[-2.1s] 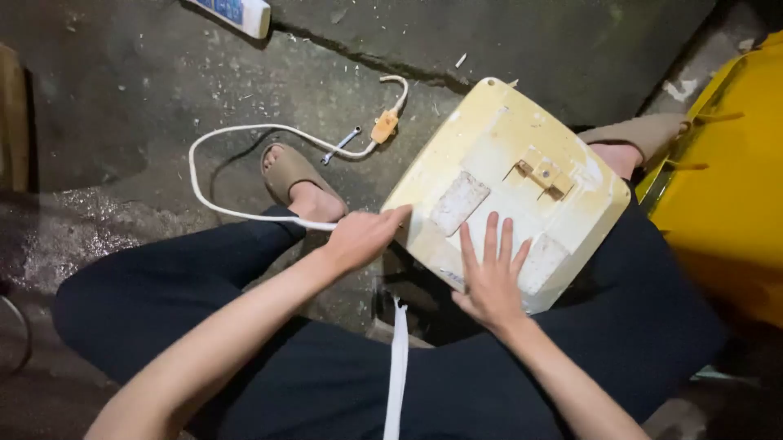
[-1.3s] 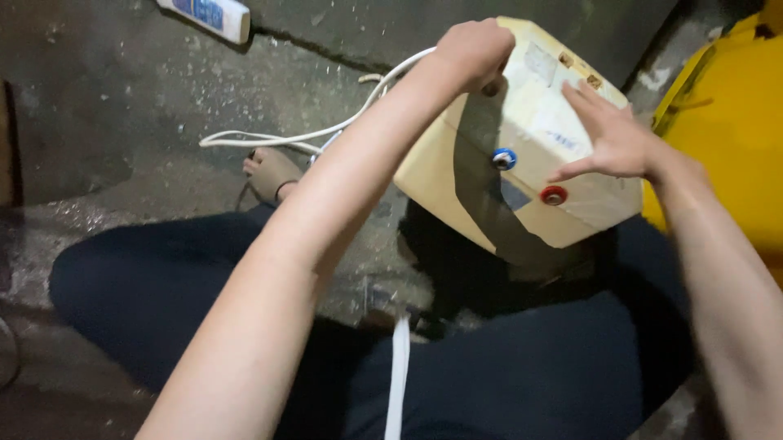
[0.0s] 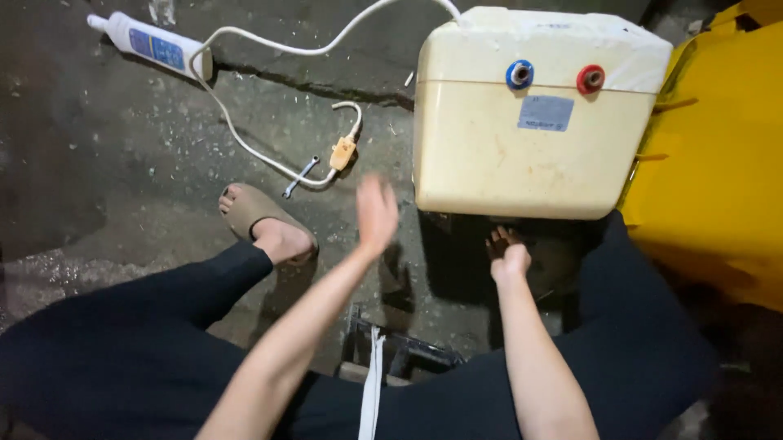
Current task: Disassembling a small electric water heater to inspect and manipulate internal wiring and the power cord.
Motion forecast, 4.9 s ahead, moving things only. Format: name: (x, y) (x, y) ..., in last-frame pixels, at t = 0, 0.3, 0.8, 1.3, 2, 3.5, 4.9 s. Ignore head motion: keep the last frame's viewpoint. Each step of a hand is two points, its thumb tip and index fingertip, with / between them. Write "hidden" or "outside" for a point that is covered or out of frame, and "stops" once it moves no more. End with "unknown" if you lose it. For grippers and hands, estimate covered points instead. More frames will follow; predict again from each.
cream electric water heater: (536, 116) (538, 120) (542, 100) (558, 42) outside outside outside
left hand: (396, 190)/(389, 176) (439, 215)/(427, 208) (427, 212)/(424, 195) (449, 130)/(448, 139) outside outside outside
right hand: (503, 232)/(507, 229) (538, 225)/(519, 212) (545, 194)/(516, 187) (617, 84)/(546, 125) outside outside outside

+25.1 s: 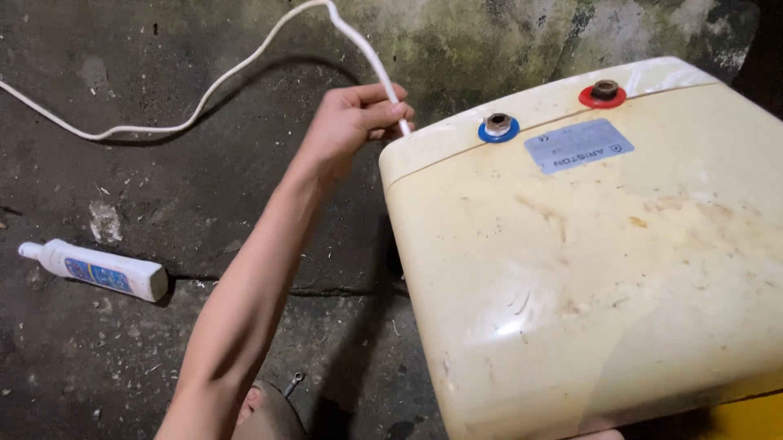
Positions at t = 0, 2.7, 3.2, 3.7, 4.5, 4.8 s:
white power cord with orange inline breaker: (196, 120) (215, 99) (219, 133) (209, 162) stops
left hand: (408, 108)/(406, 92) (383, 0)/(370, 43) (396, 92)/(409, 115) (447, 252)/(390, 198) outside outside

